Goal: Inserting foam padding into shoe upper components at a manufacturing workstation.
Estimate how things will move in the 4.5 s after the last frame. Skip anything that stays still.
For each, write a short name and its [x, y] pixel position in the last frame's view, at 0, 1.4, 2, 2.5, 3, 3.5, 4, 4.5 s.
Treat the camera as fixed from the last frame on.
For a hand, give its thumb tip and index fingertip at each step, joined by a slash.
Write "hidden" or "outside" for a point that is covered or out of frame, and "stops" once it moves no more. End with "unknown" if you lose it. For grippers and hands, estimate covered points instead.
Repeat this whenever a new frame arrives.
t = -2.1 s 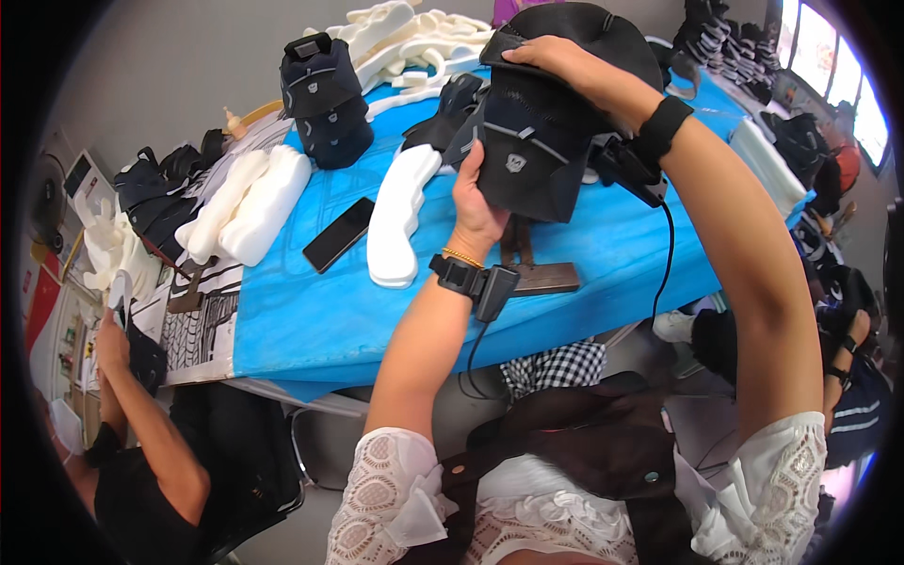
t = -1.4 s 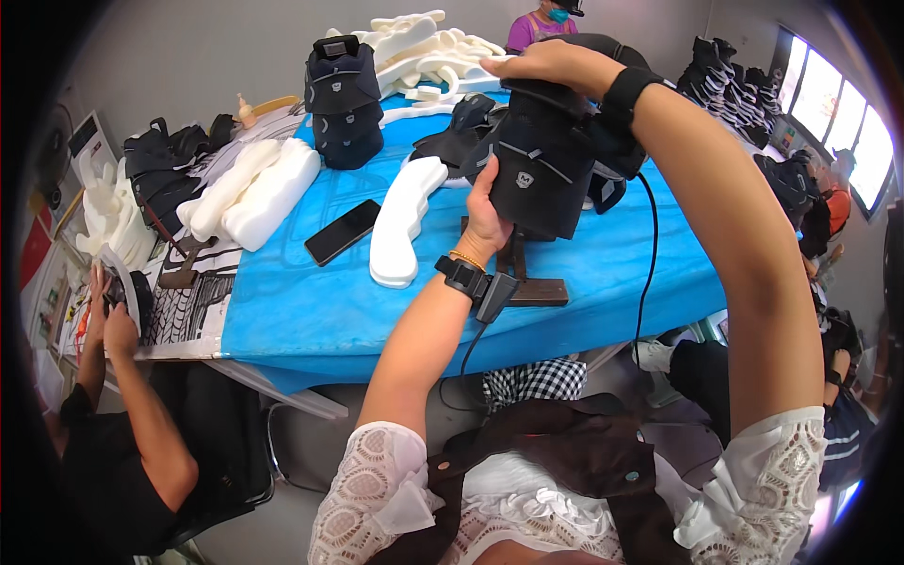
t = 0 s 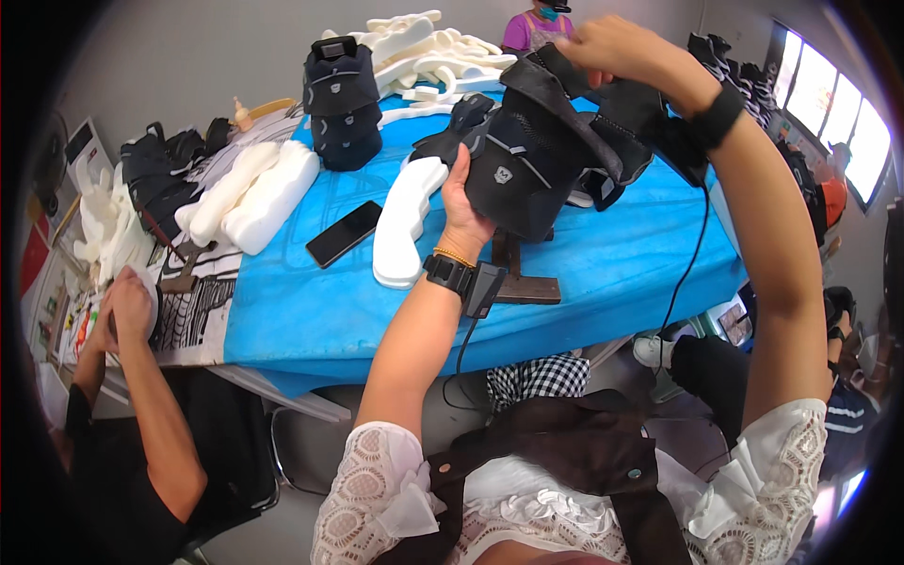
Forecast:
black high-top shoe upper with white toe edge: [534, 148] [545, 50] [813, 108] [862, 374] [832, 363] [789, 327] [781, 262] [703, 108]
small gray-black shoe heel piece: [603, 186] [603, 186] [603, 186] [642, 186] [696, 72] [208, 88] [197, 158] [200, 162]
right hand: [546, 49]/[579, 68] outside [855, 117]/[840, 98] [862, 382]/[859, 369] [804, 327]/[798, 318] [835, 325]/[831, 314] [860, 293]/[858, 278] [782, 75]/[772, 66]

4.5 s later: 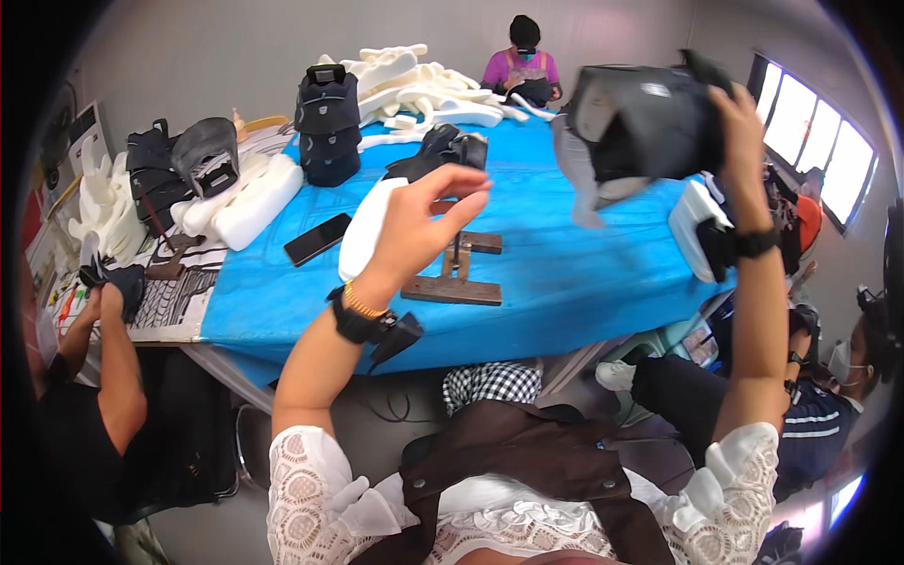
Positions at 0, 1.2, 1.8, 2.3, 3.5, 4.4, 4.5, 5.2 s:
black high-top shoe upper with white toe edge: [643, 130] [480, 163] [484, 160] [489, 178] [486, 184] [483, 186] stops
left hand: [479, 191]/[485, 172] [415, 152]/[444, 142] [437, 159]/[463, 153] [437, 161]/[469, 154] [443, 166]/[469, 160] [441, 169]/[471, 163] stops
right hand: [718, 89]/[713, 84] [457, 109]/[473, 97] [462, 93]/[472, 103] [463, 110]/[480, 110] [488, 116]/[499, 128] [486, 129]/[493, 131] [486, 125]/[496, 133] [478, 126]/[491, 128]

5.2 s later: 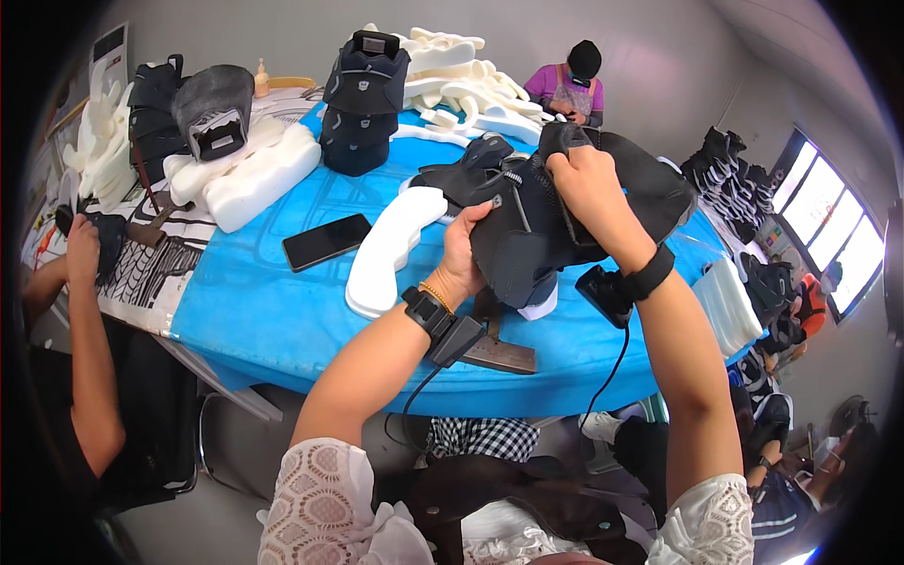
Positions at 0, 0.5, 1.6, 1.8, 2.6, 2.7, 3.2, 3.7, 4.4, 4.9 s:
black high-top shoe upper with white toe edge: [534, 226] [529, 237] [551, 226] [555, 231] [545, 243] [543, 243] [546, 227] [538, 236] [595, 221] [533, 257]
left hand: [488, 200]/[521, 200] [494, 211]/[530, 210] [480, 190]/[521, 192] [484, 191]/[526, 196] [489, 204]/[524, 208] [488, 208]/[522, 206] [463, 180]/[504, 182] [427, 171]/[518, 174] [522, 232]/[551, 227] [417, 175]/[515, 172]
right hand: [551, 161]/[562, 166] [551, 169]/[555, 174] [593, 102]/[587, 118] [595, 102]/[594, 111] [553, 166]/[557, 154] [557, 166]/[560, 154] [642, 121]/[616, 128] [618, 241]/[595, 192] [655, 101]/[663, 107] [563, 120]/[580, 113]

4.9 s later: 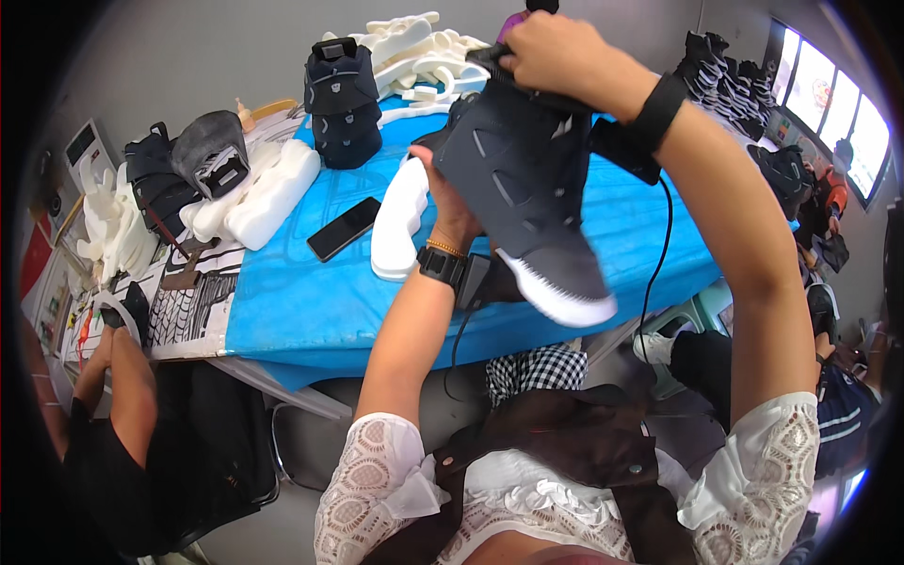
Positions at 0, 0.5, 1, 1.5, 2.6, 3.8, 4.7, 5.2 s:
black high-top shoe upper with white toe edge: [523, 184] [493, 191] [502, 183] [504, 181] [522, 175] [518, 197] [524, 209] [521, 223]
left hand: [401, 144]/[482, 114] [410, 153]/[439, 126] [420, 160]/[461, 133] [430, 159]/[469, 133] [453, 148]/[494, 136] [444, 143]/[491, 138] [462, 169]/[500, 160] [463, 173]/[500, 163]
right hand: [509, 58]/[525, 47] [483, 96]/[491, 79] [526, 30]/[520, 50] [528, 79]/[519, 77] [538, 30]/[523, 62] [525, 85]/[532, 89] [520, 94]/[529, 100] [525, 113]/[523, 107]

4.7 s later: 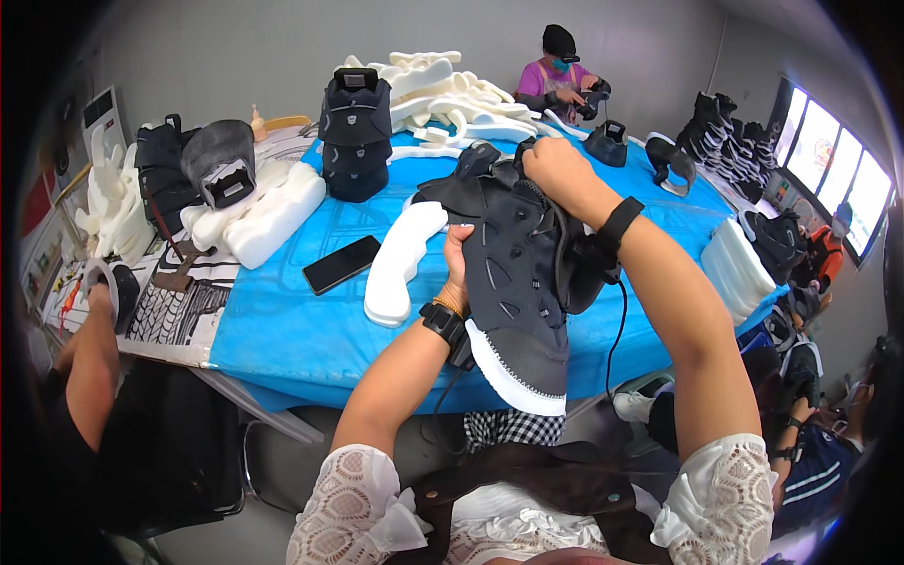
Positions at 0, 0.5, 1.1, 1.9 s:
black high-top shoe upper with white toe edge: [520, 268] [515, 282] [506, 264] [501, 287]
left hand: [463, 222]/[502, 218] [464, 226]/[501, 220] [440, 216]/[482, 199] [449, 217]/[491, 208]
right hand: [530, 153]/[538, 158] [532, 173]/[532, 166] [512, 135]/[520, 133] [518, 173]/[516, 166]

